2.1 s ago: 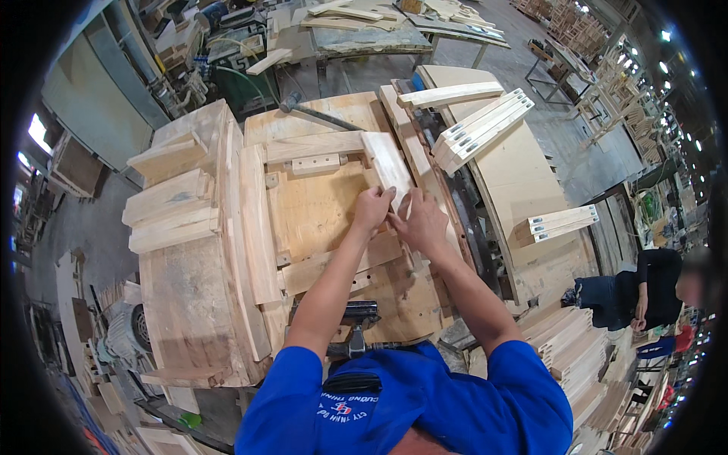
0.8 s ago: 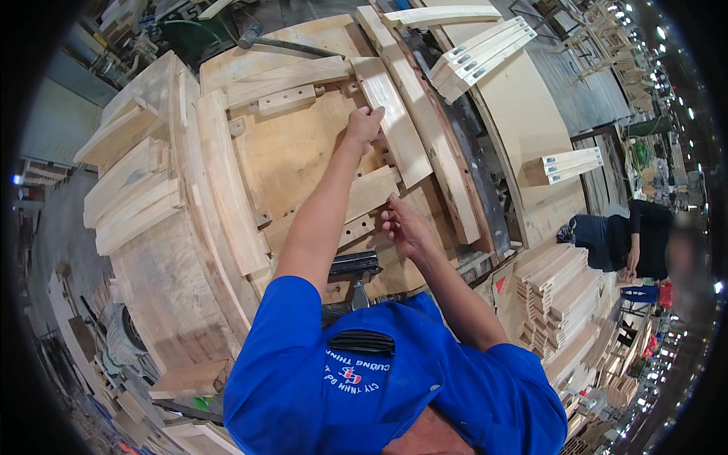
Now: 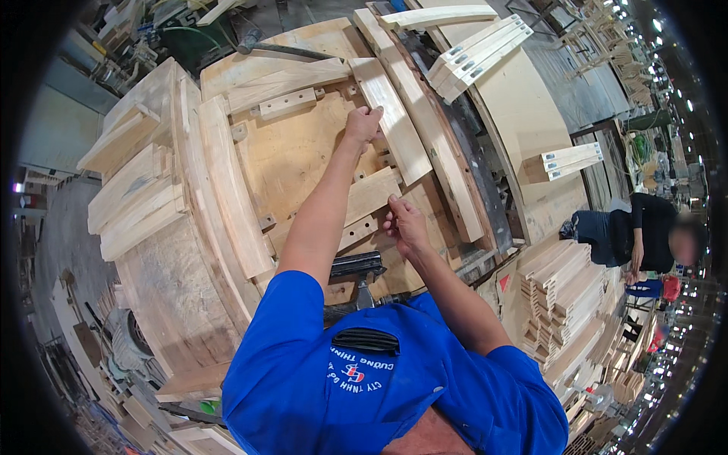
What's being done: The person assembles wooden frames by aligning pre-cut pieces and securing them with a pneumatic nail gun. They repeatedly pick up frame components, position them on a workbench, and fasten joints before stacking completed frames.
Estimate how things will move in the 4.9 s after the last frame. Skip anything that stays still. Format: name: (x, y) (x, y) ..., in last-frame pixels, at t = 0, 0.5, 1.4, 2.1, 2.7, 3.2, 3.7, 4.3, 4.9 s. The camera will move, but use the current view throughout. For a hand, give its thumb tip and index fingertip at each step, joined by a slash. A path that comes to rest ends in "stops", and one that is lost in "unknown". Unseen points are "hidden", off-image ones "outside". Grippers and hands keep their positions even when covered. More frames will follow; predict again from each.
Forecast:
pale wooden side rail: (392, 119) (392, 118) (376, 124) stops
pneumatic nail gun: (357, 281) (357, 281) (357, 281) (357, 281) (339, 280) (366, 299) (451, 234) (442, 194) (427, 140)
left hand: (384, 105)/(382, 117) (383, 105)/(382, 117) (349, 192)/(344, 188) (346, 191)/(341, 185) (345, 193)/(342, 183) (336, 195)/(340, 187) (335, 199)/(339, 188) (425, 218)/(415, 221) (409, 166)/(403, 172)
right hand: (391, 195)/(390, 207) (392, 194)/(394, 205) (373, 219)/(380, 228) (361, 255)/(369, 255) (347, 318)/(336, 297) (375, 330)/(370, 300) (453, 252)/(438, 238) (459, 170)/(428, 188) (432, 113)/(408, 136)

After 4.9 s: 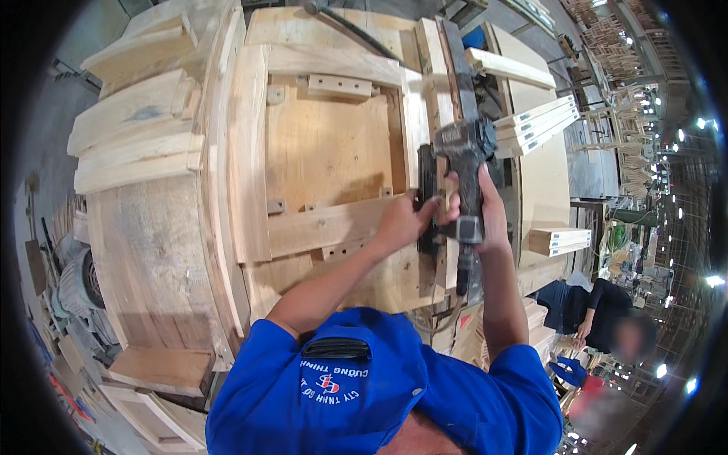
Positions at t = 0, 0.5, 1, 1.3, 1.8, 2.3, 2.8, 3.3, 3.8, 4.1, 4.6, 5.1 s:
pneumatic nail gun: (460, 180) (436, 88) (337, 53) (291, 49) (313, 89) (314, 233) (307, 238) (349, 318) (318, 299) (310, 304) (319, 307) (319, 307)
assembled wooden frame: (330, 150) (330, 150) (330, 150) (330, 150) (330, 150) (330, 150) (330, 150) (330, 150) (330, 150) (330, 150) (339, 95) (337, 117)
left hand: (438, 200)/(424, 200) (422, 110)/(412, 118) (334, 87)/(327, 94) (297, 81)/(297, 93) (319, 125)/(306, 129) (327, 249)/(316, 246) (326, 248)/(326, 246) (303, 290)/(304, 290) (309, 328)/(306, 330) (310, 318)/(312, 320) (316, 331)/(313, 333) (343, 333)/(332, 329)
right hand: (484, 164)/(453, 175) (455, 64)/(434, 80) (360, 26)/(334, 52) (303, 18)/(289, 48) (340, 52)/(314, 84) (329, 201)/(311, 227) (314, 220)/(311, 241) (356, 321)/(347, 287) (319, 321)/(310, 286) (332, 286)/(334, 252) (410, 122)/(410, 110) (486, 148)/(468, 105)

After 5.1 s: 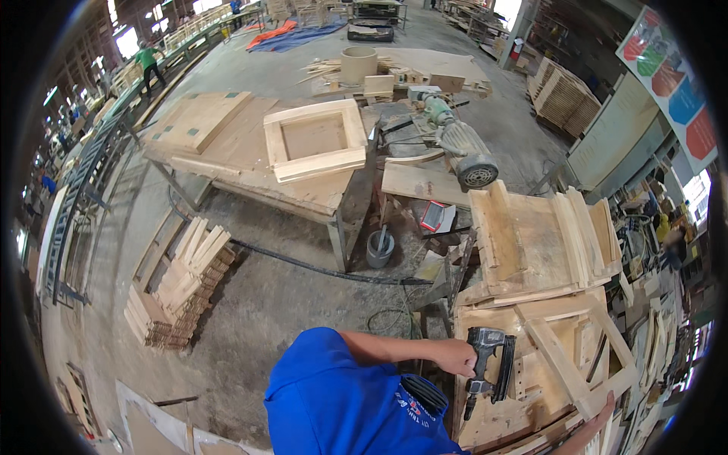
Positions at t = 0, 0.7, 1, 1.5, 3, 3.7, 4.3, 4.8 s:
assembled wooden frame: (578, 353) (643, 340) (577, 238) (370, 146) (316, 138) (317, 132) (327, 140) hidden
left hand: (470, 379)/(461, 371) (509, 410)/(522, 399) (465, 304)/(488, 298) (292, 158)/(302, 158) (323, 180)/(321, 159) (328, 173)/(325, 152) (332, 172)/(333, 153) (429, 348)/(443, 340)
right hand: (604, 403)/(611, 391) (602, 436)/(611, 414) (591, 366)/(591, 340) (408, 175)/(412, 171) (357, 282)/(356, 288) (366, 299)/(364, 304) (374, 362)/(369, 362) outside

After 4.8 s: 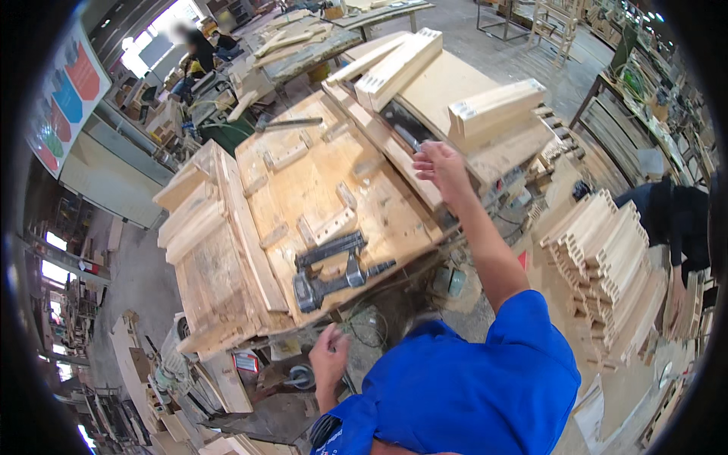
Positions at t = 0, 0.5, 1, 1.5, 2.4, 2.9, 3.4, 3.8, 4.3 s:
long slotted wooden rail: (392, 63) (405, 54) (416, 94) (324, 144) (251, 212) (219, 191) stops
pair of short wooden cross rails: (195, 231) (195, 231) (195, 231) (195, 231) (195, 231) (198, 221) (247, 228) (310, 213) (325, 204)
left hand: (344, 341)/(331, 329) (383, 302)/(370, 292) (393, 159)/(385, 148) (320, 173)/(318, 159) (205, 247)/(205, 236) (250, 225)/(254, 220) (283, 245)/(281, 240) (289, 256)/(297, 256) (285, 268)/(291, 267)
right hand: (426, 142)/(422, 150) (388, 75)/(392, 86) (383, 206)/(397, 193) (370, 162)/(358, 137) (274, 213)/(289, 213) (227, 197)/(233, 192) (295, 207)/(278, 197) (327, 214)/(300, 206) (340, 220)/(318, 201)

